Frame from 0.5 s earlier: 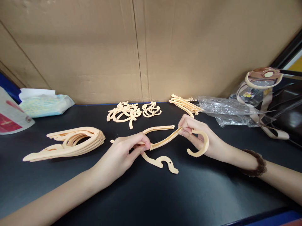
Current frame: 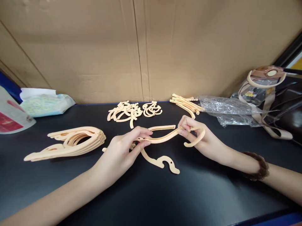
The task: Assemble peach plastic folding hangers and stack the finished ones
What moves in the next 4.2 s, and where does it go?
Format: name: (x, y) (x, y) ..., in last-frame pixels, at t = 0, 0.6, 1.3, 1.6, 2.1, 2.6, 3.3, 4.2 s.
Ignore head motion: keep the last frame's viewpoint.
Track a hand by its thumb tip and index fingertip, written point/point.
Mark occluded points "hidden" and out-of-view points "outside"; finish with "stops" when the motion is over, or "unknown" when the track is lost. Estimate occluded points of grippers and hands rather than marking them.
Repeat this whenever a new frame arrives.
peach folding hanger arm: (149, 141) (159, 119) (164, 119) (164, 125) (159, 145) (168, 145) (165, 155) (162, 152)
peach plastic hanger hook: (198, 135) (204, 114) (210, 101) (187, 122) (173, 148) (169, 153) (166, 159) (166, 149)
left hand: (150, 141)/(152, 137) (138, 129)/(138, 127) (140, 130)/(139, 130) (140, 132)/(141, 128) (154, 148)/(156, 157) (157, 149)/(158, 161) (159, 158)/(154, 187) (165, 150)/(163, 160)
right hand: (179, 129)/(192, 134) (187, 115)/(197, 120) (203, 99)/(189, 108) (182, 122)/(186, 133) (175, 145)/(169, 143) (171, 154)/(165, 149) (172, 155)/(168, 158) (167, 150)/(168, 152)

